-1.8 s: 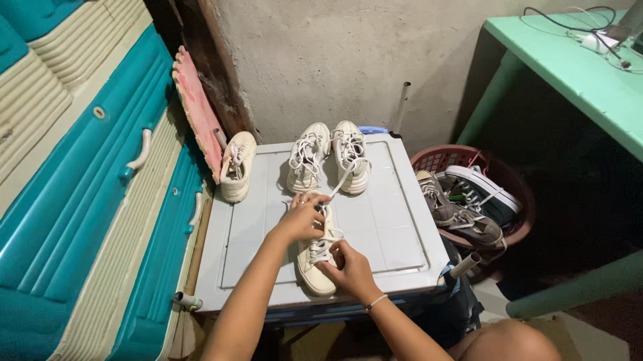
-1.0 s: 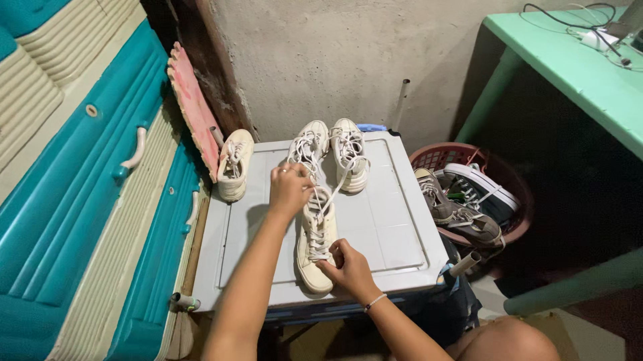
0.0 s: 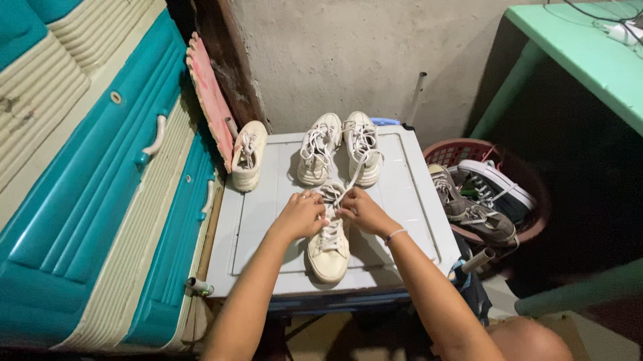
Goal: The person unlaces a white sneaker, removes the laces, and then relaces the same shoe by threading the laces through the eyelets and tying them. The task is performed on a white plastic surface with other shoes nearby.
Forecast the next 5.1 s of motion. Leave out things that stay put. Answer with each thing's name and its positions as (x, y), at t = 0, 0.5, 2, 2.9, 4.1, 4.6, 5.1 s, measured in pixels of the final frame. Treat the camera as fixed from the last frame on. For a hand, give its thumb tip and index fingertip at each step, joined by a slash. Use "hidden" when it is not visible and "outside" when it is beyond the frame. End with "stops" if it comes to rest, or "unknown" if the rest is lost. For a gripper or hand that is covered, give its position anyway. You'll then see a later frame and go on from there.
cream low-top sneaker: (329, 241) (328, 242) (335, 254) stops
white shoelace: (331, 221) (327, 219) (333, 227) (335, 230) (323, 226) (330, 235) (331, 241)
left hand: (325, 225)/(321, 218) (325, 215)/(321, 207) (329, 221)/(332, 219) (321, 228)/(327, 220) (198, 178)/(213, 176) (241, 220)/(249, 217) (270, 258)/(273, 285)
right hand: (339, 216)/(342, 213) (331, 213)/(335, 207) (335, 207)/(334, 212) (350, 107)/(342, 121) (339, 230)/(335, 227) (335, 225)/(332, 225) (331, 227)/(332, 226)

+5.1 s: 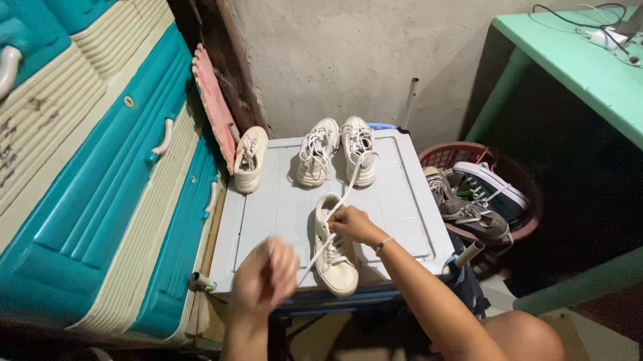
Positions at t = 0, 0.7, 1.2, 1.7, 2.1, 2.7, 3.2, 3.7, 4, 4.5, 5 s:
white shoelace: (331, 237) (330, 238) (329, 238) (327, 234) (331, 223) (335, 215) (339, 226) stops
left hand: (273, 248)/(276, 273) (318, 233)/(319, 238) (316, 231)/(316, 237) (318, 222)/(316, 224) (307, 214)/(319, 219) (315, 222)/(320, 220) (327, 227)/(329, 220) (337, 227)/(338, 224) (339, 230)/(339, 229) stops
right hand: (332, 226)/(332, 226) (330, 230)/(329, 226) (330, 231)/(328, 226) (330, 229)/(331, 224) (347, 180)/(345, 182) (385, 113)/(384, 115) (348, 204)/(346, 198) (353, 220)/(346, 219) stops

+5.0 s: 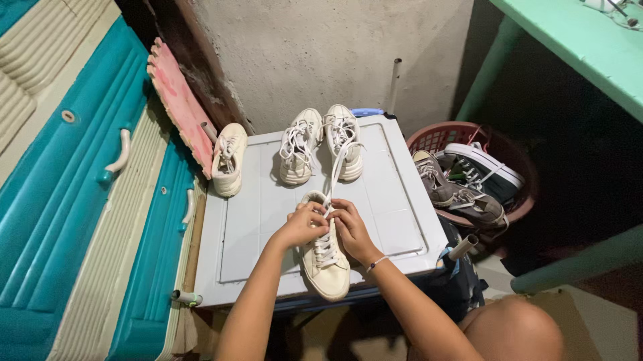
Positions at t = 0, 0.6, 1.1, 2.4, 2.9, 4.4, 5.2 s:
left hand: (326, 233)/(326, 230) (319, 213)/(308, 211) (321, 222)/(314, 220) (313, 219)/(314, 213) (322, 222)/(318, 213) (306, 191)/(311, 195) (293, 197)/(300, 201)
right hand: (336, 220)/(329, 219) (335, 221)/(328, 219) (338, 219)/(329, 218) (327, 220)/(325, 220) (353, 202)/(342, 205) (328, 230)/(332, 216) (370, 186)/(381, 189)

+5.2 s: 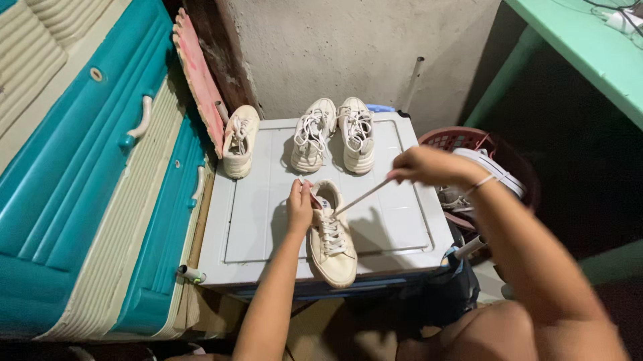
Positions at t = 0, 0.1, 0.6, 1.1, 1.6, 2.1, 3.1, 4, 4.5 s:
left hand: (307, 184)/(313, 188) (306, 184)/(312, 189) (306, 191)/(295, 179) (344, 221)/(333, 216) (338, 212)/(335, 214) (324, 214)/(328, 215) (331, 223)/(332, 214) (332, 220)/(333, 213) (327, 209)/(329, 204)
right hand: (389, 178)/(399, 182) (419, 160)/(425, 167) (440, 169)/(434, 166) (373, 194)/(370, 190) (415, 179)/(419, 181) (430, 185)/(427, 176) (345, 217)/(345, 214) (341, 219)/(343, 215) (342, 252)/(359, 241)

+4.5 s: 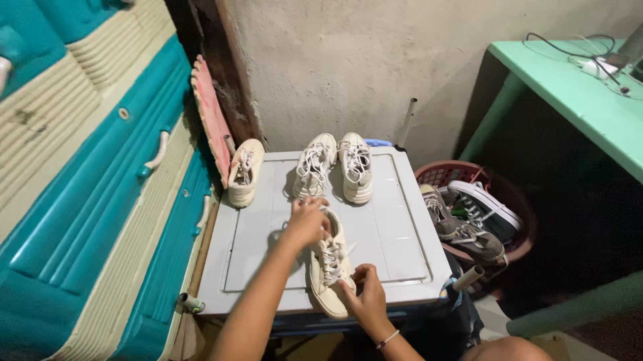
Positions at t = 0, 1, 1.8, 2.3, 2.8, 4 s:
left hand: (325, 239)/(327, 233) (322, 208)/(330, 204) (330, 243)/(331, 241) (329, 239)/(327, 238) (331, 244)/(333, 241) (323, 239)/(321, 233)
right hand: (339, 283)/(356, 271) (333, 287)/(352, 280) (339, 245)/(339, 248) (339, 245)/(338, 237) (341, 247)/(342, 243) (343, 207)/(339, 214)

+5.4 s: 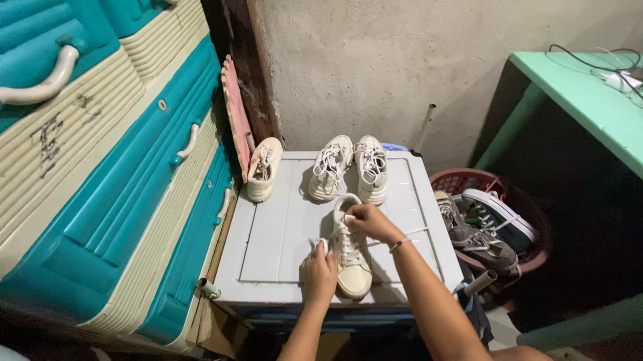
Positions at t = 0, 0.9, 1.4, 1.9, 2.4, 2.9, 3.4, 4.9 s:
cream low-top sneaker: (352, 251) (359, 263) stops
white shoelace: (348, 241) (350, 241) (351, 238) (355, 229) (352, 234) (355, 227) (356, 229) (353, 243)
left hand: (331, 253)/(322, 243) (334, 240)/(330, 237) (333, 211)/(331, 221) (337, 189)/(338, 200) (346, 199)/(352, 216) (350, 209)/(357, 199) (352, 211)/(359, 210) (308, 241)/(308, 225)
right hand: (346, 222)/(348, 225) (370, 233)/(371, 237) (375, 204)/(366, 210) (368, 183)/(364, 171) (371, 220)/(368, 218) (365, 212)/(363, 209) (363, 215)/(358, 209) (406, 231)/(420, 209)

